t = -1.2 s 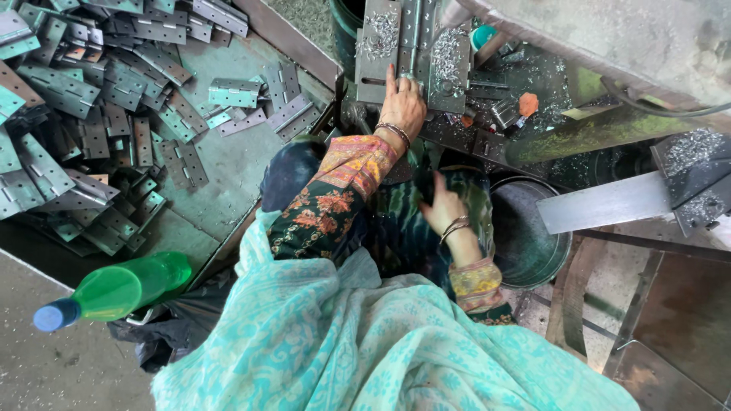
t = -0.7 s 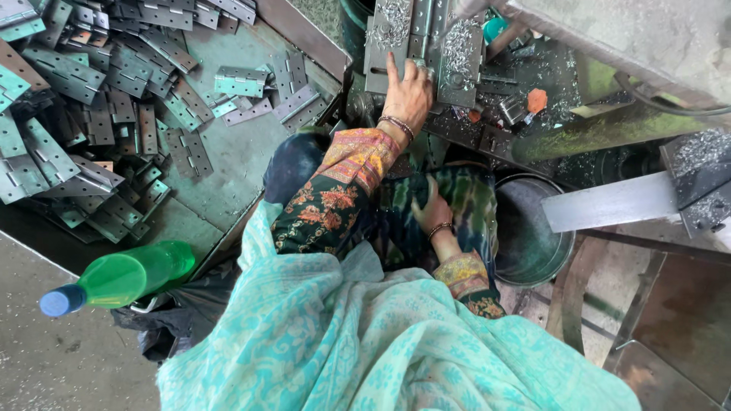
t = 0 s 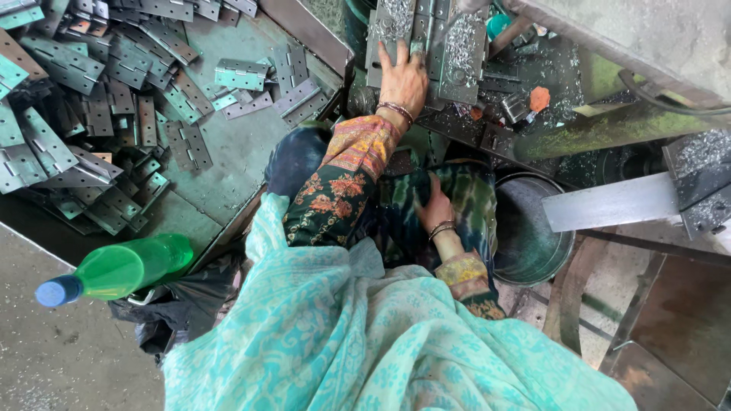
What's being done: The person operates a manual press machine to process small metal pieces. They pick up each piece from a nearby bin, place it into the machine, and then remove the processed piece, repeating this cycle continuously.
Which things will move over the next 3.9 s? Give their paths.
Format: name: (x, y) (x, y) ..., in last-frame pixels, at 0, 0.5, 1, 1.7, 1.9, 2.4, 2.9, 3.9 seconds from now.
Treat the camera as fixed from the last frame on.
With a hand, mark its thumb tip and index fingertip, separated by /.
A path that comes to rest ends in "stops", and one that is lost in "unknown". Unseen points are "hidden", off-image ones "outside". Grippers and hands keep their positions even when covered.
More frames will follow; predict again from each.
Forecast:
steel butt hinge: (429, 21) (424, 28) (428, 21) (423, 49) (418, 76) (422, 85) (469, 72) (418, 63)
black machine lever handle: (420, 187) (413, 194) (427, 176) (429, 169) (429, 165) (430, 166) (435, 157) (426, 170)
left hand: (421, 79)/(414, 74) (416, 74)/(413, 64) (421, 67)/(417, 52) (412, 94)/(408, 82) (408, 113)/(406, 105) (416, 97)/(418, 82) (428, 78)/(424, 57) (411, 86)/(410, 78)
right hand: (414, 201)/(432, 172) (407, 204)/(426, 176) (421, 194)/(438, 164) (423, 187)/(442, 156) (422, 186)/(442, 155) (425, 174)/(441, 150) (472, 100)/(485, 86) (422, 194)/(441, 160)

